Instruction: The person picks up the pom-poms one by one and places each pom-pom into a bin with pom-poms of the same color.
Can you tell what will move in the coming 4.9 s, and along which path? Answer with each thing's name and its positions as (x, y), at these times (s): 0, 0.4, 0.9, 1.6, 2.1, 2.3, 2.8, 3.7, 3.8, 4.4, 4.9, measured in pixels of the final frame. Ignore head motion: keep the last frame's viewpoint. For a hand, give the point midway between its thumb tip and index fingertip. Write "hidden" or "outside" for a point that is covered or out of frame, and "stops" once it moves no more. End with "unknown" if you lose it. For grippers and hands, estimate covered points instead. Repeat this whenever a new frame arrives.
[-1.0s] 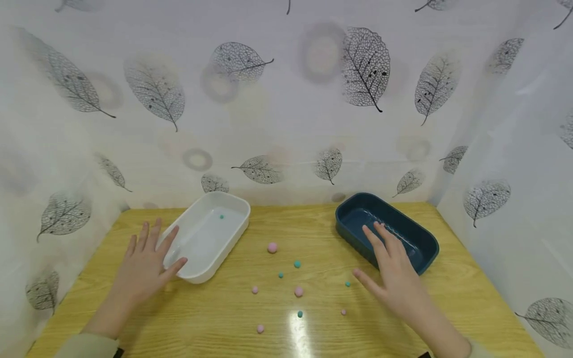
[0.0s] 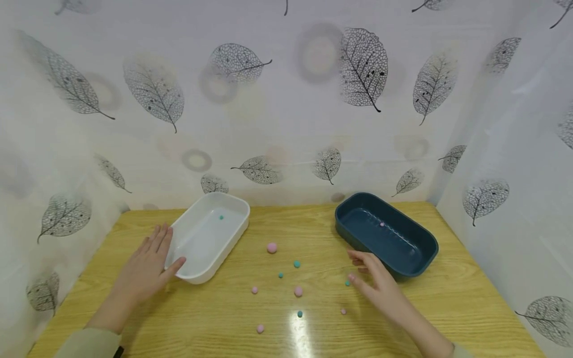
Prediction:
small teal pom-pom: (347, 283) (347, 283) (347, 283) (346, 282) (344, 280) (337, 277) (312, 261) (260, 226) (254, 223) (228, 211) (224, 212)
right hand: (348, 264) (348, 268) (345, 280) (345, 284) (343, 283) (336, 279) (312, 262) (259, 228) (253, 225) (227, 213) (223, 212)

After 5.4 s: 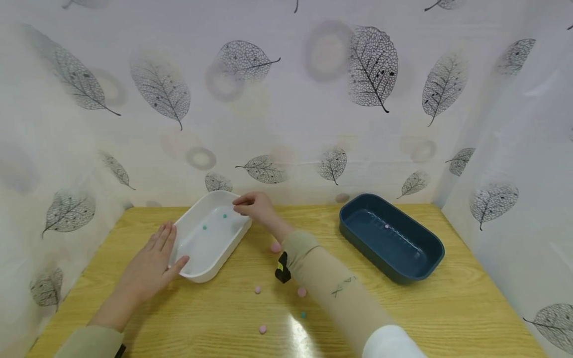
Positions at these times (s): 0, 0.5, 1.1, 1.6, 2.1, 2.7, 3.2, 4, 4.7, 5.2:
larger teal pom-pom: (300, 264) (300, 264) (300, 264) (300, 264) (300, 264) (300, 265) (300, 264) (295, 250) (269, 222) (245, 210)
right hand: (232, 206) (258, 212) (286, 235) (298, 250) (300, 258) (298, 265) (299, 266) (294, 251) (267, 222) (242, 210)

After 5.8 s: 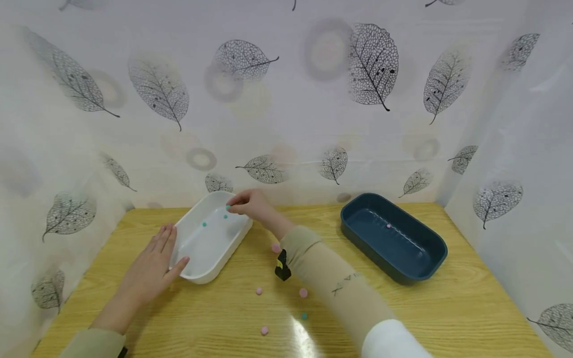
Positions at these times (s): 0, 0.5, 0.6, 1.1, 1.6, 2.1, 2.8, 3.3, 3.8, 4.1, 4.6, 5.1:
larger teal pom-pom: (228, 208) (227, 212) (227, 212) (194, 273) stops
right hand: (227, 208) (225, 212) (225, 211) (227, 208) (242, 207) (264, 216) (279, 249) (285, 260) (285, 271) (284, 275) stops

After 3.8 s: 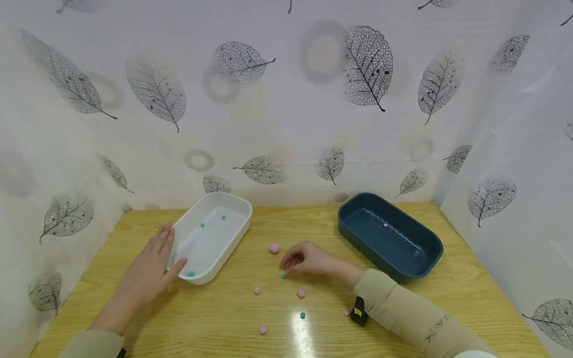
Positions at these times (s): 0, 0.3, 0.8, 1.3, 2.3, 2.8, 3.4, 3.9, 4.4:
small teal pom-pom: (283, 275) (283, 275) (284, 276) (283, 275) (283, 269) (280, 262) (264, 241) (252, 227) (237, 217)
right hand: (283, 271) (282, 275) (280, 276) (280, 278) (282, 270) (280, 263) (264, 242) (251, 229) (235, 217)

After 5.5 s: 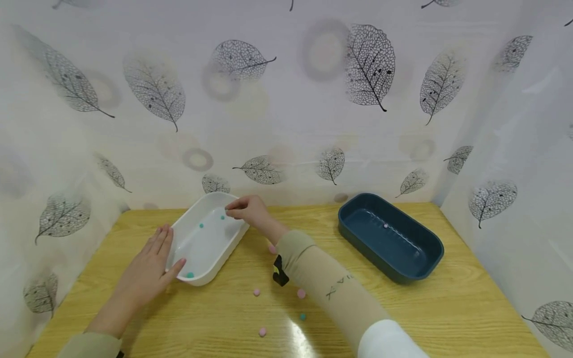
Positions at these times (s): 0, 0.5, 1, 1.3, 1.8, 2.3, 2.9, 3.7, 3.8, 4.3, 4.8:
small teal pom-pom: (227, 212) (235, 232) hidden hidden hidden hidden hidden hidden hidden hidden hidden
right hand: (225, 211) (225, 210) (238, 209) (252, 213) (275, 221) (291, 245) (301, 280) (309, 305) (309, 307) (307, 314) (304, 319)

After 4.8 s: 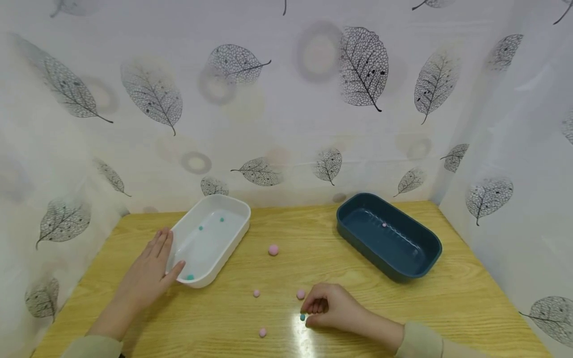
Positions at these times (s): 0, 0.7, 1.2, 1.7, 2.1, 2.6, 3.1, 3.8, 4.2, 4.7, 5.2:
small teal pom-pom: (303, 317) (303, 317) (303, 317) (304, 314) (298, 303) (278, 273) (259, 245) (237, 211) (229, 206) (225, 210) (224, 213)
right hand: (302, 319) (302, 322) (301, 321) (302, 319) (297, 306) (278, 276) (257, 247) (236, 214) (227, 207) (223, 211) (223, 214)

